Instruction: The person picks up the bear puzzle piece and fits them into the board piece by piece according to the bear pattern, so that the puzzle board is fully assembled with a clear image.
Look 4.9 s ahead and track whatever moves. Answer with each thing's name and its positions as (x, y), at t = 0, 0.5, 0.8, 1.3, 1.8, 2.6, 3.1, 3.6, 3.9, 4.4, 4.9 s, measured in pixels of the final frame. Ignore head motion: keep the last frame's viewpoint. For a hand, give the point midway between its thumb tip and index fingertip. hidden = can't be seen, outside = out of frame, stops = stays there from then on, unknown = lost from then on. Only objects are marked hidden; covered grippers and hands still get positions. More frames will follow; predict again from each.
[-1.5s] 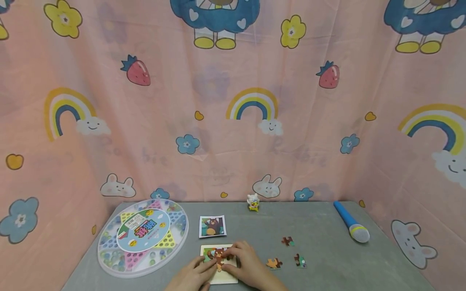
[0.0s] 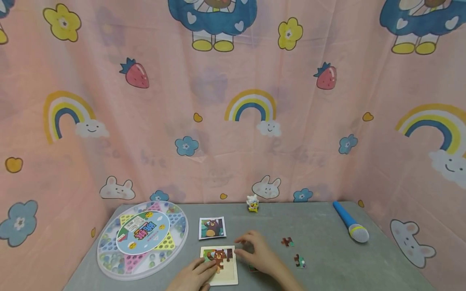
dark brown puzzle piece with green edge: (287, 242) (287, 242) (287, 242) (287, 242) (287, 242) (286, 241) (286, 241) (286, 241) (287, 238) (274, 227) (257, 232)
right hand: (240, 246) (273, 229) (292, 225) (301, 233) (296, 237) (295, 239) (295, 240) (295, 240) (295, 237) (283, 229) (265, 234)

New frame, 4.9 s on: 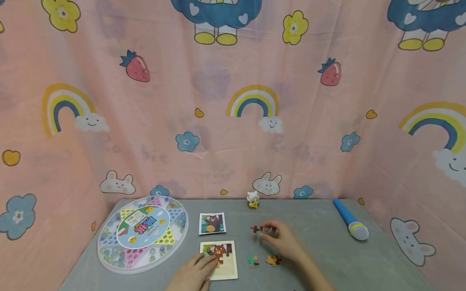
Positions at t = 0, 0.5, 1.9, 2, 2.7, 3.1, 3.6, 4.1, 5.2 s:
dark brown puzzle piece with green edge: (257, 229) (233, 248) (228, 257) stops
right hand: (266, 230) (243, 248) (235, 258) (235, 258) (235, 258) (235, 258) (235, 259) (235, 259) (254, 243)

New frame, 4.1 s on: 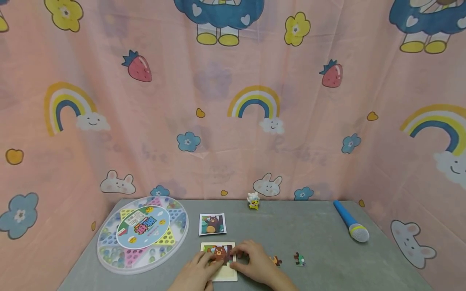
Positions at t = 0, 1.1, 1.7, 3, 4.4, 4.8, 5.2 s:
teal and orange corner puzzle piece: hidden (253, 261) (253, 261) (252, 258) (209, 256) (209, 264) (208, 266)
left hand: (225, 271) (221, 265) (218, 261) (215, 266) (214, 267) (216, 269) (217, 275)
right hand: (235, 261) (254, 244) (260, 258) (260, 257) (219, 260) (218, 267) (217, 267)

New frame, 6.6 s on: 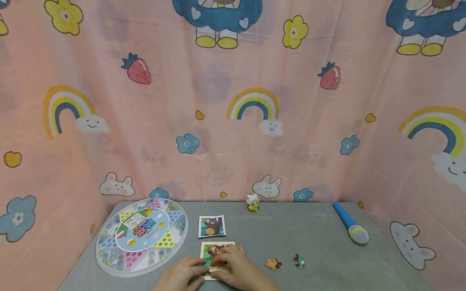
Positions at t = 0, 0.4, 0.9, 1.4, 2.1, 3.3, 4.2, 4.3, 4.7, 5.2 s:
orange bear belly puzzle piece: (273, 264) (273, 264) (273, 264) (273, 264) (273, 264) (271, 262) (271, 260) (271, 260) (263, 251) (235, 246)
right hand: (217, 269) (217, 269) (218, 266) (244, 243) (279, 251) (278, 261) (278, 259) (278, 258) (270, 251) (243, 246)

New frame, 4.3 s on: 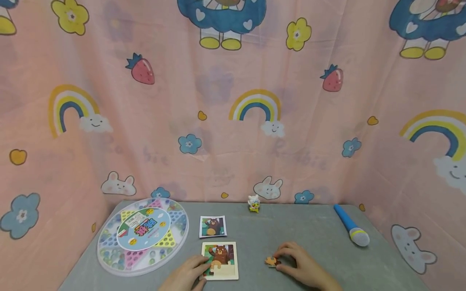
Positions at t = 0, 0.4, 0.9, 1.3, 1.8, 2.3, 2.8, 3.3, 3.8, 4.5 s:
orange bear belly puzzle piece: (272, 261) (264, 252) (236, 247) (220, 257) (218, 267) stops
right hand: (279, 260) (271, 252) (244, 247) (229, 259) (227, 267) stops

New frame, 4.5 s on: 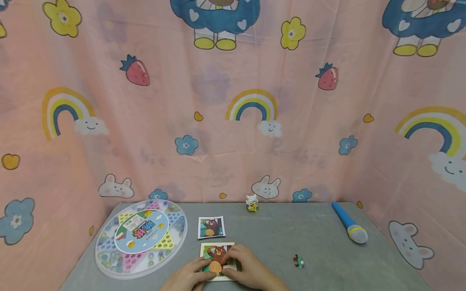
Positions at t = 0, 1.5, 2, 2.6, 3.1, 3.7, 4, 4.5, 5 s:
green and brown corner puzzle piece: (299, 261) (299, 261) (299, 262) (299, 262) (299, 262) (299, 261) (298, 259) (273, 242) (241, 245)
right hand: (228, 266) (309, 255) (305, 262) (306, 262) (306, 262) (306, 262) (304, 259) (280, 243) (248, 246)

